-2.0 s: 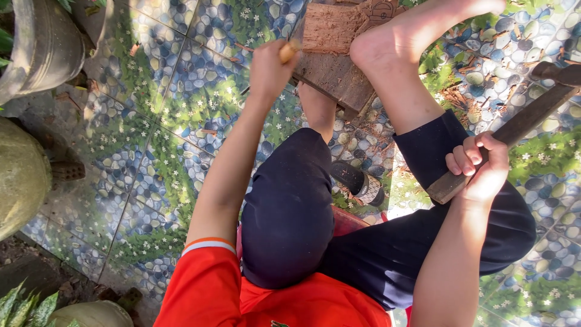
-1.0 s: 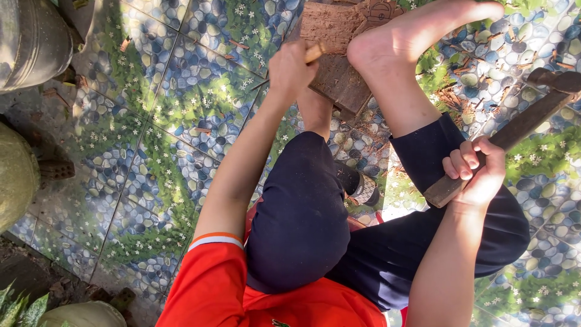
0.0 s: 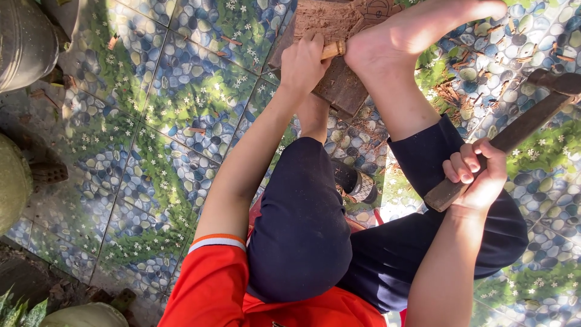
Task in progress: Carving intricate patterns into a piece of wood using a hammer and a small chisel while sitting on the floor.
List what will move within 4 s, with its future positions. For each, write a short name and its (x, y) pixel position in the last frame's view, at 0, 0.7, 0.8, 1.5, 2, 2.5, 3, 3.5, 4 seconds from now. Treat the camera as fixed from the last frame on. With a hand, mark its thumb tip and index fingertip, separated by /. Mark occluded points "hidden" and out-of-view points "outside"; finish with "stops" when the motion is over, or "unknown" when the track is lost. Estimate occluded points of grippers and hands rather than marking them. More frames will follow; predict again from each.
claw hammer with wooden handle: (517, 132) (518, 132) (518, 132) (522, 135) (525, 148) (524, 146) (523, 146) (522, 146) (383, 125)
small wooden-handled chisel: (307, 59) (305, 62) (305, 62) (277, 59) (276, 37) (310, 38) (333, 45) (349, 59) (344, 60)
left hand: (326, 55)/(316, 50) (322, 61)/(315, 55) (321, 61)/(314, 54) (292, 48)/(300, 36) (299, 25)/(303, 30) (337, 10)/(325, 33) (367, 29)/(333, 45) (385, 58)/(346, 62) (373, 59)/(347, 66)
right hand: (481, 146)/(481, 157) (482, 147)/(481, 159) (482, 147)/(482, 159) (482, 149)/(482, 161) (487, 161)/(488, 173) (487, 158)/(487, 170) (488, 159)/(488, 169) (483, 160)/(485, 176) (355, 156)/(370, 181)

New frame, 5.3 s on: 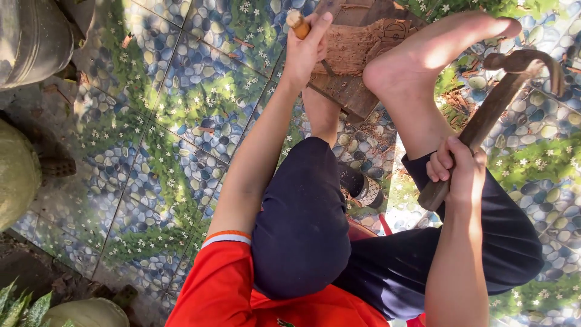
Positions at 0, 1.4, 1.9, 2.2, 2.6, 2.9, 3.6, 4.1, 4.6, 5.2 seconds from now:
claw hammer with wooden handle: (483, 121) (467, 115) (388, 125) (400, 131) (393, 128) (501, 114) (516, 127) (514, 130) (500, 125) (383, 114)
small wooden-handled chisel: (310, 42) (348, 64) (346, 66) (347, 66) (349, 65) (331, 47) (328, 44) (331, 56) (333, 56) (342, 58)
left hand: (330, 18)/(319, 43) (383, 56)/(349, 68) (377, 63)/(354, 74) (382, 58)/(354, 72) (383, 62)/(359, 74) (363, 35)/(340, 56) (359, 32)/(327, 49) (364, 44)/(330, 59) (362, 44)/(334, 60) (374, 49)/(344, 63)
right hand: (448, 137)/(455, 162) (430, 138)/(437, 150) (360, 161)/(374, 177) (358, 165)/(371, 183) (359, 159)/(378, 179) (452, 145)/(458, 159) (480, 142)/(474, 161) (480, 144)/(472, 162) (464, 146)/(464, 156) (350, 150)/(364, 160)

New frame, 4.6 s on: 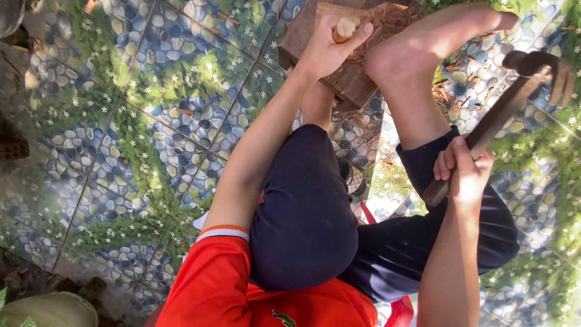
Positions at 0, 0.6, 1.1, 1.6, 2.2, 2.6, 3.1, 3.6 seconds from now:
claw hammer with wooden handle: (494, 119) (395, 102) (390, 98) (498, 127) (500, 123) (506, 123) (501, 124) (473, 121)
small wooden-handled chisel: (339, 38) (346, 41) (340, 38) (273, 27) (358, 36) (359, 49) (363, 50) (357, 43)
left hand: (370, 27)/(339, 42) (381, 33)/(348, 47) (372, 30)/(339, 43) outside/(278, 27) (396, 27)/(357, 37) (395, 40)/(356, 50) (398, 44)/(362, 53) (391, 37)/(353, 48)
right hand: (458, 138)/(457, 147) (358, 138)/(371, 150) (361, 136)/(370, 142) (465, 143)/(470, 163) (461, 141)/(464, 147) (465, 145)/(464, 150) (443, 158)/(442, 162) (410, 159)/(413, 168)

